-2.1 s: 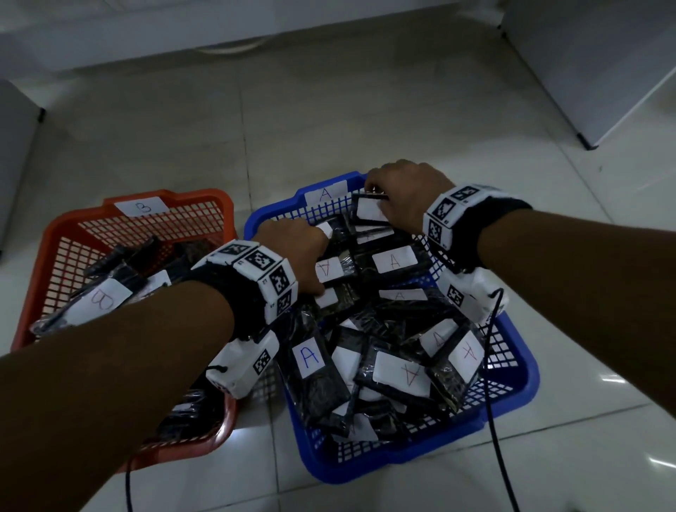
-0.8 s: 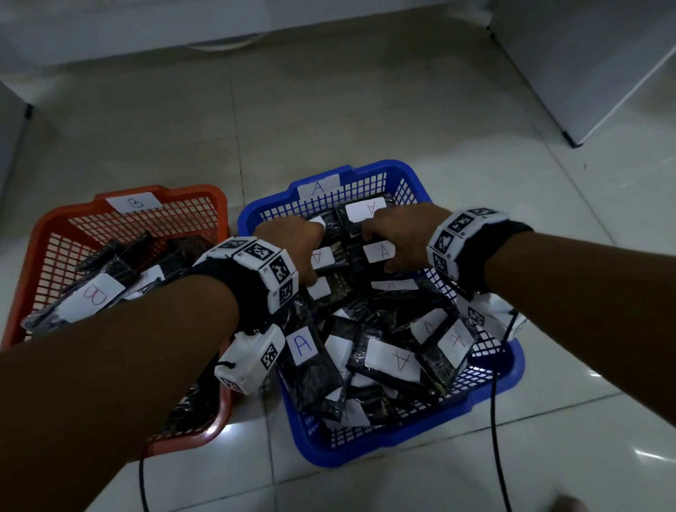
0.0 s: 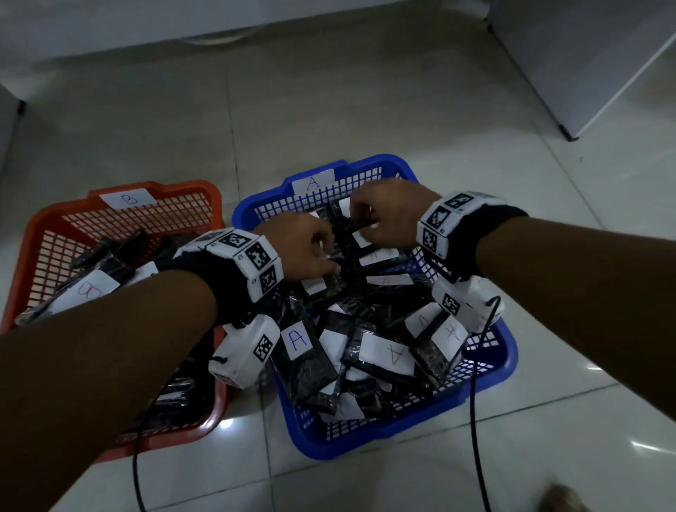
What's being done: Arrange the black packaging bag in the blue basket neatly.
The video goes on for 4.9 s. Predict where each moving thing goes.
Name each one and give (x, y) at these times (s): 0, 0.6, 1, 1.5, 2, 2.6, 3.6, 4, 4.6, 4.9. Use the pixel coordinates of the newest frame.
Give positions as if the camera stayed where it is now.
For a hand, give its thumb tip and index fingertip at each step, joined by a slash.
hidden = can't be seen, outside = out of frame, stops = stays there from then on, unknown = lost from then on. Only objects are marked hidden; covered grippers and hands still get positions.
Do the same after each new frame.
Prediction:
black bag with red A label: hidden hidden (316, 210) (300, 220) stops
left hand: (343, 267)/(328, 256) (354, 273)/(338, 263) (322, 221)/(319, 204) (347, 282)/(342, 278) (378, 371)/(367, 322) (321, 257)/(283, 242) (373, 287)/(358, 275) (320, 224)/(313, 194) (337, 317)/(297, 291) (311, 306)/(287, 300)
right hand: (362, 231)/(356, 217) (388, 287)/(379, 259) (356, 210)/(353, 200) (394, 279)/(396, 286) (443, 337)/(426, 316) (373, 223)/(358, 214) (373, 236)/(376, 223) (379, 207)/(364, 186) (378, 293)/(379, 283) (368, 216)/(366, 203)

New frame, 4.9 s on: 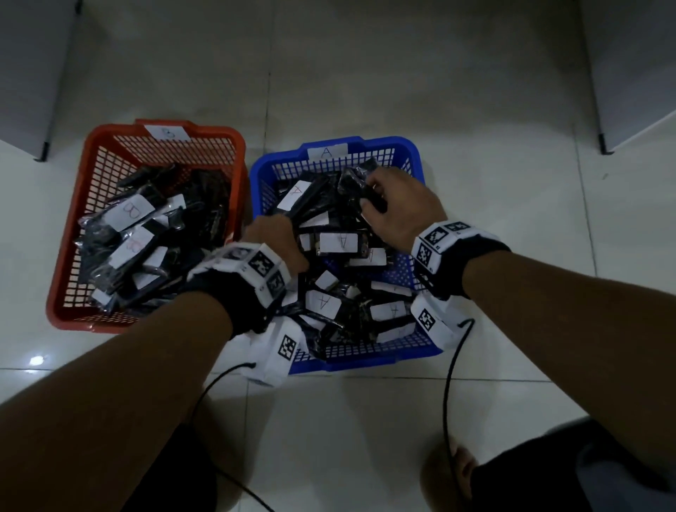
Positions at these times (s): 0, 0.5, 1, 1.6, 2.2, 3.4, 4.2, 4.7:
wide black bag with red A label: hidden hidden hidden hidden hidden (374, 215) (363, 194) (378, 195)
narrow black bag with red A label: hidden hidden hidden (325, 201) (327, 220) stops
left hand: (301, 262)/(282, 254) (308, 198)/(315, 193) (340, 324)/(348, 292) (326, 206)/(324, 188) (322, 320)/(338, 304) (325, 348)/(324, 327) (322, 211)/(321, 199) (269, 266)/(253, 247)
right hand: (363, 199)/(367, 186) (363, 194)/(359, 176) (379, 292)/(374, 274) (369, 211)/(365, 193) (387, 317)/(380, 297) (352, 306)/(373, 298) (361, 187)/(359, 172) (326, 296)/(326, 292)

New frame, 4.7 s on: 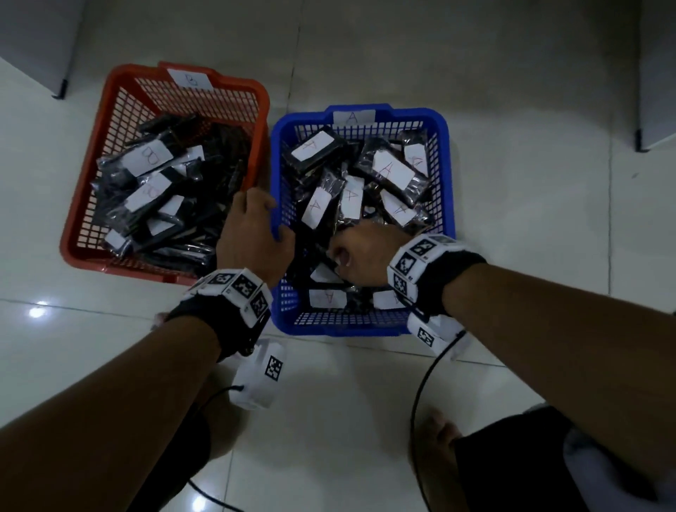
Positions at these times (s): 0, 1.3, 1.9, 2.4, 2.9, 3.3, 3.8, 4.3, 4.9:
black bag with red A label: hidden (354, 231) (332, 257) (336, 254) (351, 257) stops
left hand: (283, 227)/(269, 206) (298, 222)/(284, 223) (299, 222)/(286, 221) (300, 222)/(284, 215) (305, 220)/(285, 194) (361, 243)/(369, 225) (347, 264)/(350, 244) (341, 236)/(349, 223) (328, 207)/(319, 181)
right hand: (338, 264)/(337, 260) (365, 224)/(361, 215) (334, 262)/(344, 255) (344, 243)/(328, 239) (363, 217)/(362, 219) (409, 249)/(405, 247) (398, 265)/(402, 259) (378, 230)/(382, 220) (364, 237)/(368, 217)

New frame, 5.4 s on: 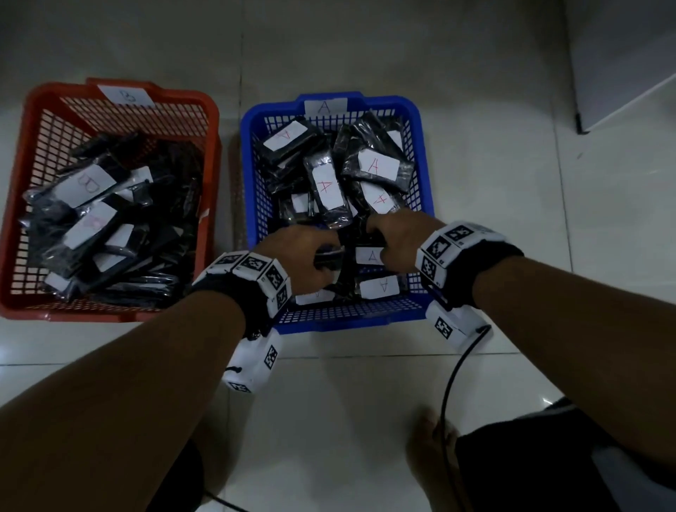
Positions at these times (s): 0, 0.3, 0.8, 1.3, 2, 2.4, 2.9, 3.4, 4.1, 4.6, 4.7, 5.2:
shiny black bag with red A label: (378, 197) (378, 197) (378, 197) (371, 189) (369, 184) (369, 181) (369, 175) (358, 170) stops
black bag with red A label: hidden hidden hidden hidden hidden hidden hidden hidden (303, 185) (295, 197) stops
left hand: (329, 274)/(336, 262) (330, 281)/(327, 272) (328, 265)/(322, 245) (314, 233)/(316, 210) (309, 231)/(311, 213) (310, 228)/(308, 218) (309, 232)/(308, 220) (309, 221)/(303, 217) (312, 202)/(297, 174) (329, 252)/(324, 231) (324, 247)/(321, 232) (305, 188)/(307, 211)
right hand: (383, 254)/(372, 231) (382, 251)/(371, 238) (383, 255)/(388, 248) (385, 256)/(378, 246) (384, 237)/(383, 213) (382, 231)/(397, 192) (391, 231)/(395, 225) (367, 207)/(375, 203) (361, 250)/(373, 239) (381, 262)/(359, 234) (377, 260)/(360, 235) (324, 271)/(332, 259)

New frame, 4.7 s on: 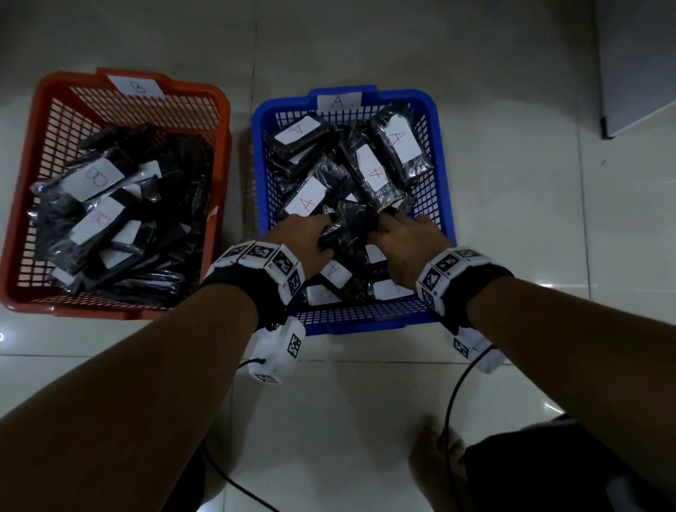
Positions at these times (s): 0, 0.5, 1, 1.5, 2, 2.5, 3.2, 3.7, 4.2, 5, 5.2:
black bag with red A label: (336, 273) (324, 264) (325, 261) (334, 256) stops
black bag with red A label: (306, 198) (306, 198) (306, 198) (306, 198) (306, 198) (306, 198) (306, 198) (292, 217) (296, 241) hidden hidden
left hand: (333, 250)/(330, 233) (315, 189)/(316, 212) (339, 229)/(327, 208) (336, 274)/(338, 241) (345, 304)/(346, 269) (294, 235)/(293, 216) (272, 243)/(274, 247) (274, 244)/(274, 247) (274, 243)/(255, 220) (347, 261)/(358, 246) (346, 264)/(344, 250)
right hand: (387, 264)/(369, 238) (331, 273)/(339, 262) (358, 240)/(339, 235) (388, 266)/(376, 235) (402, 271)/(377, 239) (377, 266)/(366, 236) (280, 263)/(286, 246) (280, 255)/(291, 220) (298, 232)/(297, 213) (393, 259)/(384, 239) (400, 263)/(380, 232)

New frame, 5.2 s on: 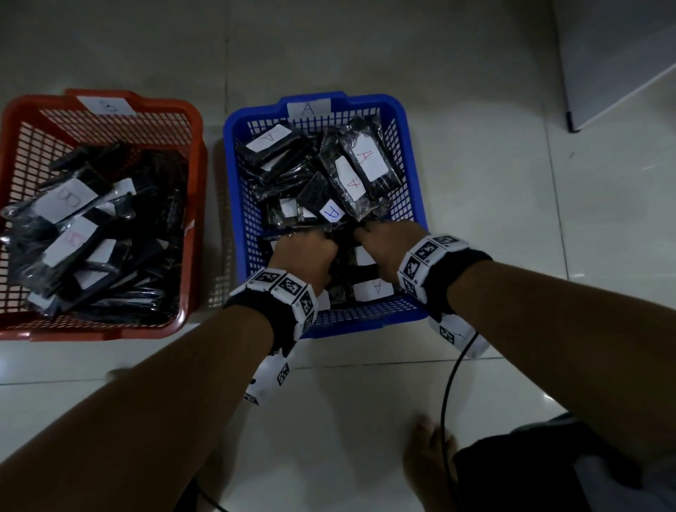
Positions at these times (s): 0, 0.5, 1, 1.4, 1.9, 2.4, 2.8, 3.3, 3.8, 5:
black bag with red A label: hidden hidden hidden hidden (307, 230) (304, 284) (308, 295) (307, 298) (306, 301) (323, 290)
black bag with red A label: hidden hidden hidden hidden hidden (346, 238) (345, 234) (367, 246) (374, 288) (378, 283)
left hand: (329, 270)/(326, 257) (317, 271)/(303, 259) (314, 270)/(303, 257) (310, 246)/(302, 217) (318, 226)/(305, 213) (316, 269)/(319, 265) (316, 294)/(315, 284) (313, 294)/(305, 284) (318, 296)/(307, 285) (349, 200)/(349, 158)
right hand: (382, 266)/(360, 237) (384, 266)/(359, 232) (379, 267)/(360, 244) (378, 276)/(352, 242) (353, 246)/(359, 228) (339, 240)/(338, 228) (354, 238)/(351, 228) (382, 255)/(372, 240) (377, 304)/(377, 274) (370, 191)/(381, 170)

